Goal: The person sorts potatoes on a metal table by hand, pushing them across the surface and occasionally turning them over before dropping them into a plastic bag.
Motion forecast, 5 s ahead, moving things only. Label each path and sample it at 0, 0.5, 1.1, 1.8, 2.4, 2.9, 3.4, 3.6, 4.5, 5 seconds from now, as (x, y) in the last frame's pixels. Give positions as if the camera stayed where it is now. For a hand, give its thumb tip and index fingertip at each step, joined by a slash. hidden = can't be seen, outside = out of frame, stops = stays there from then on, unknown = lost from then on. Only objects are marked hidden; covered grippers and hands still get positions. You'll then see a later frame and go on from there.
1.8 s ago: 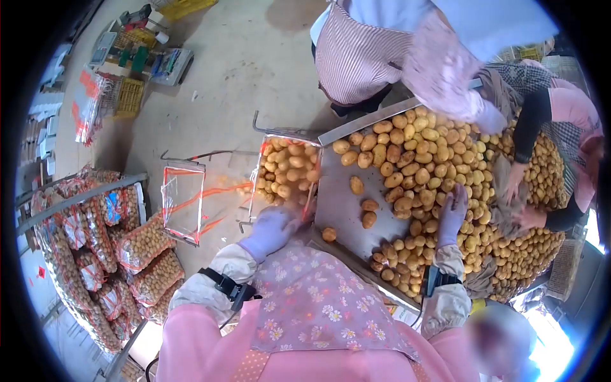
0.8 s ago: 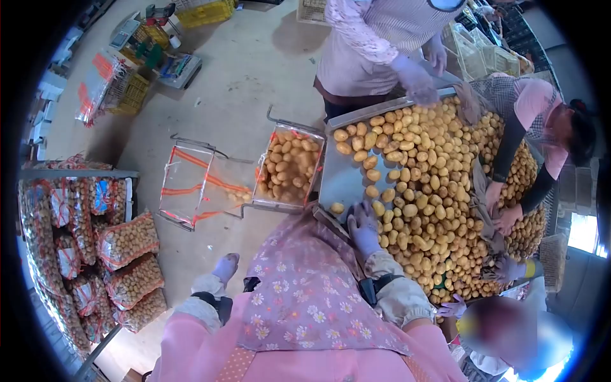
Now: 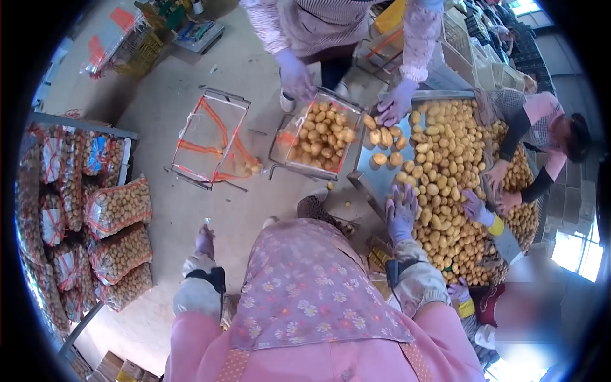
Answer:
metal stand with clear orange-striped plastic bag: (210, 139) (212, 139) (220, 157) (267, 148) (327, 134) (330, 135) (376, 124) stops
left hand: (202, 222)/(208, 224) (189, 167)/(198, 169) (210, 195)/(213, 195) (278, 202)/(277, 193) (328, 180)/(324, 176) (326, 190)/(323, 183) (353, 120)/(355, 125) (394, 182)/(401, 180) (391, 164)/(402, 156) (411, 139)/(417, 136)
right hand: (390, 203)/(397, 187) (375, 208)/(392, 192) (379, 209)/(389, 192) (382, 209)/(388, 193) (385, 207)/(389, 192) (383, 211)/(386, 191) (400, 229)/(409, 218) (405, 205)/(422, 208) (411, 226)/(418, 211) (443, 170)/(459, 172)

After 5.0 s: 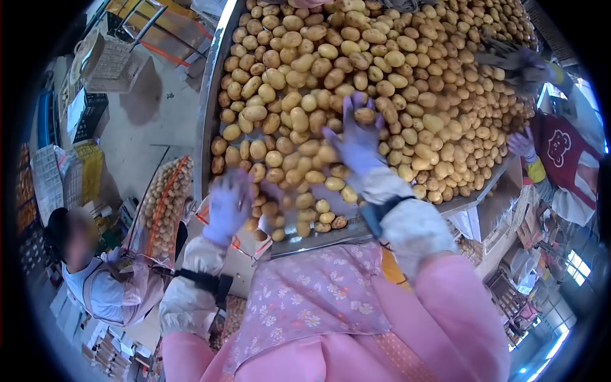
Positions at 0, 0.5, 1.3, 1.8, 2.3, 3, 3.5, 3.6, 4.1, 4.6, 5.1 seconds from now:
left hand: (249, 193)/(250, 176) (252, 168)/(252, 158) (353, 238)/(356, 231) (352, 256)/(366, 246) (310, 159)/(317, 137) (290, 170)/(291, 144) (251, 182)/(254, 163) (253, 174)/(256, 155) (326, 153)/(336, 127) (349, 150)/(358, 138) (361, 238)/(371, 217)
right hand: (325, 131)/(346, 97) (367, 215)/(367, 195) (377, 237)/(369, 227) (399, 235)/(398, 226) (372, 184)/(389, 167) (343, 196)/(337, 180) (310, 129)/(303, 120) (307, 130)/(299, 121) (341, 192)/(339, 187) (466, 246)/(458, 234) (384, 237)/(375, 223)

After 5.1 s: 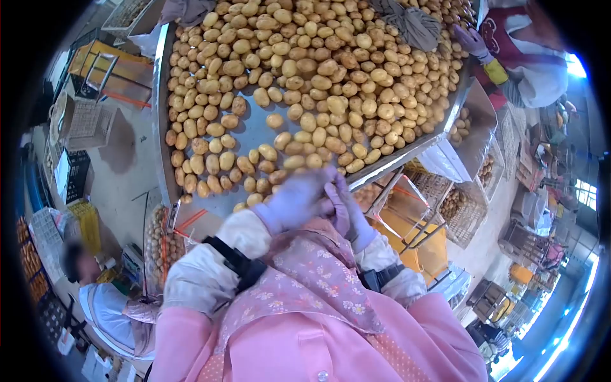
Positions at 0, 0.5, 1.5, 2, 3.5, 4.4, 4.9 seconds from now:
small yellow potato: hidden hidden hidden hidden hidden (299, 131) (312, 138)
left hand: (316, 195)/(320, 171) (270, 190)/(272, 176) (266, 178)/(268, 163) (218, 213)/(220, 193) (241, 168)/(236, 151) (233, 195)/(233, 178) (224, 133)/(224, 112)
right hand: (341, 188)/(331, 179) (337, 147)/(337, 130) (296, 170)/(293, 145) (295, 178)/(291, 151) (317, 166)/(310, 154) (286, 137)/(282, 127) (315, 150)/(317, 133)

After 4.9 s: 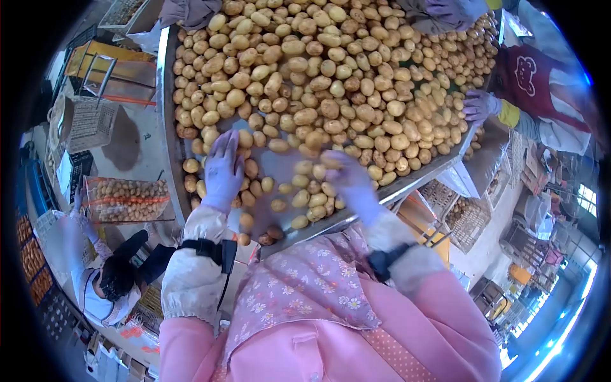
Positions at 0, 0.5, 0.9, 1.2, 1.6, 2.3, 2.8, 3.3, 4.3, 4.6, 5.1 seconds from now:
small brownish potato: hidden hidden hidden hidden hidden hidden hidden hidden hidden (384, 226) (454, 247)
left hand: (240, 156)/(238, 134) (327, 204)/(335, 183) (279, 240)/(283, 221) (262, 226)/(263, 206) (250, 228)/(245, 215) (230, 242)/(229, 233) (303, 232)/(302, 211) (297, 198)/(302, 185) (265, 201)/(266, 197) (370, 226)/(377, 216) (292, 145)/(301, 129)
right hand: (334, 176)/(337, 158) (382, 216)/(378, 203) (430, 215)/(433, 209) (310, 176)/(306, 155) (258, 139)/(255, 113) (280, 223)/(276, 218) (355, 222)/(356, 209) (330, 179)/(326, 167) (289, 206)/(286, 197) (372, 226)/(375, 216) (448, 243)/(456, 237)

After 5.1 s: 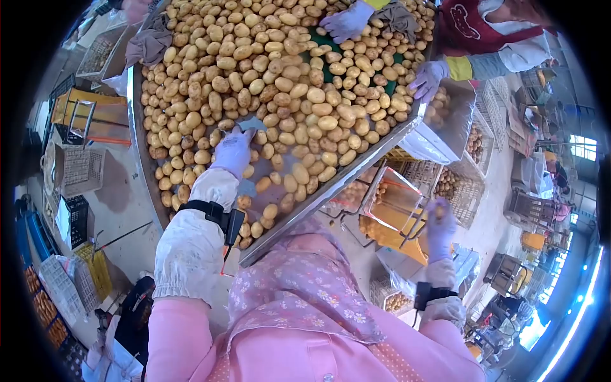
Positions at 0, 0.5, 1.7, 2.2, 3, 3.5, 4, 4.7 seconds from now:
left hand: (245, 144)/(252, 129) (237, 149)/(238, 139) (360, 203)/(361, 187) (228, 235)/(224, 217) (225, 245)/(220, 223) (232, 167)/(235, 149) (266, 233)/(272, 210) (229, 189)/(224, 177)
right hand: (431, 208)/(438, 200) (324, 168)/(319, 154) (409, 207)/(412, 195) (273, 197)/(257, 178) (272, 197)/(259, 174) (250, 141)/(243, 118) (376, 171)/(377, 161) (281, 161)/(274, 154)

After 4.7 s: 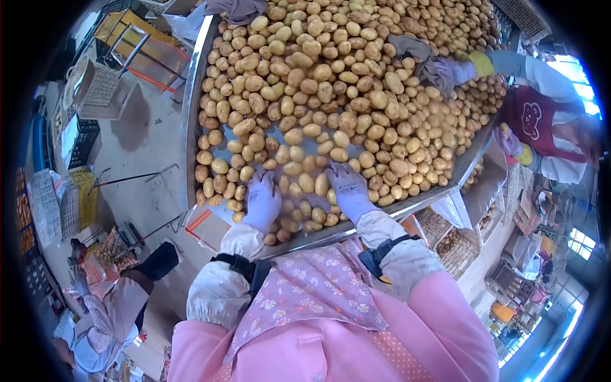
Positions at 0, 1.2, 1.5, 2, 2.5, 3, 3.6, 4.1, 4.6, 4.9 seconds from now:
left hand: (275, 189)/(273, 175) (366, 253)/(378, 230) (274, 242)/(279, 229) (233, 177)/(229, 162) (261, 163)/(263, 142) (292, 231)/(304, 215) (297, 236)/(305, 219) (229, 215)/(231, 196) (278, 218)/(283, 197) (241, 217)/(243, 198)
right hand: (333, 182)/(329, 171) (415, 239)/(423, 228) (318, 199)/(325, 175) (288, 162)/(287, 134) (326, 207)/(320, 200) (427, 282)/(435, 278) (450, 263)/(465, 261) (325, 188)/(322, 170) (342, 203)/(339, 181) (335, 190)/(333, 168)

